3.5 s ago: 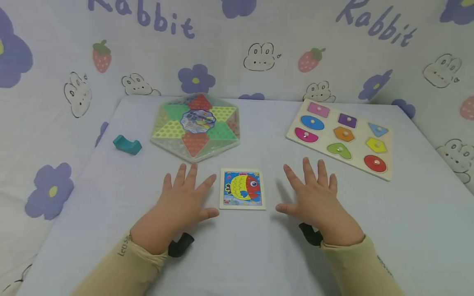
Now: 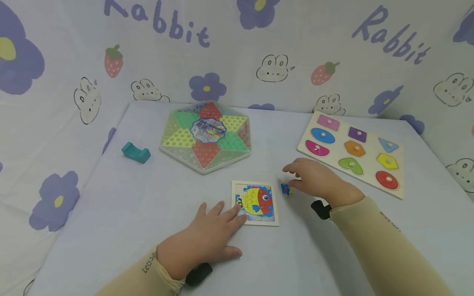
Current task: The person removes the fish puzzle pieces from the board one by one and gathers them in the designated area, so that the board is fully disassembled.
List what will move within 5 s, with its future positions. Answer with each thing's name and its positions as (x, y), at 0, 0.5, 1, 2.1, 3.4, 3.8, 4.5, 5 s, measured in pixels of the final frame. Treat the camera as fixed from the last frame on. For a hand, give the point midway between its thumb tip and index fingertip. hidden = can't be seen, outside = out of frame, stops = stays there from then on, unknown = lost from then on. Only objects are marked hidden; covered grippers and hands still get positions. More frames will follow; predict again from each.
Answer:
yellow, red and blue fish-back puzzle piece: (254, 190) (254, 190) (251, 189) (254, 188) (257, 180) (296, 184) (301, 190) hidden
right hand: (284, 177) (261, 182) (253, 189) (255, 185) (261, 182) (298, 182) (297, 182) (267, 190)

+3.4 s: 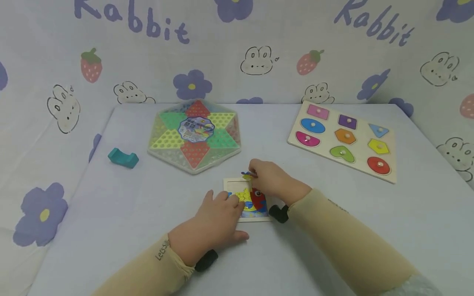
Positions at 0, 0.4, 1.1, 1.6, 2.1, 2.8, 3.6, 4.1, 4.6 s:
yellow, red and blue fish-back puzzle piece: (248, 176) (288, 177) (293, 182) hidden hidden (296, 183) stops
red and blue fish-eye puzzle piece: (258, 192) (258, 192) (258, 192) (258, 187) (258, 185) (307, 179) (311, 181) stops
left hand: (248, 214) (249, 217) (248, 216) (247, 217) (247, 217) (248, 217) (247, 218) (243, 220) (236, 223)
right hand: (253, 178) (290, 175) (290, 174) (259, 185) (259, 184) (301, 172) (281, 177) (240, 193) (239, 193)

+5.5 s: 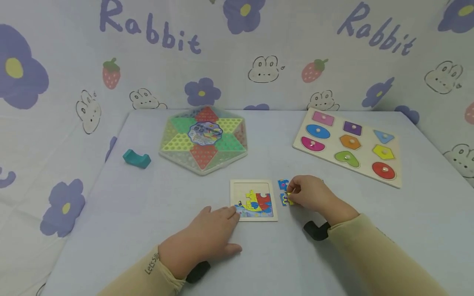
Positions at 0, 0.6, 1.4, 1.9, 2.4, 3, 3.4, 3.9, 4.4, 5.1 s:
yellow fish-body puzzle piece: (252, 198) (252, 198) (252, 198) (253, 195) (296, 193) (303, 198) hidden hidden hidden (304, 199)
red fish-mouth puzzle piece: (264, 199) (264, 199) (264, 199) (264, 199) (264, 199) (264, 199) (264, 199) (264, 199) (281, 192) (322, 199)
left hand: (244, 224) (245, 223) (252, 222) stops
right hand: (288, 192) (262, 194) (256, 192) (259, 191) (297, 185) (303, 193) (284, 194) (267, 198) (284, 189) (321, 193)

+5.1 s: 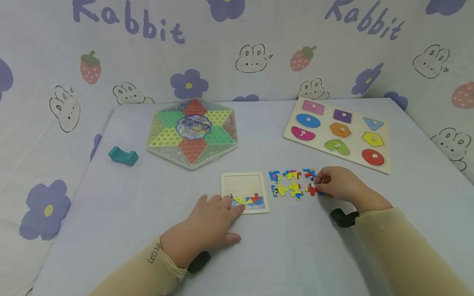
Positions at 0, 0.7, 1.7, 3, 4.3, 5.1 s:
light blue corner puzzle piece with crab: (234, 202) (234, 202) (231, 202) (283, 208) hidden (285, 210)
yellow and blue fish-belly puzzle piece: (247, 202) (247, 202) (247, 202) (247, 202) (242, 202) (298, 203)
left hand: (246, 215) (244, 218) (232, 222) unknown
right hand: (312, 183) (272, 187) (239, 196) (283, 200) (250, 197) (297, 197)

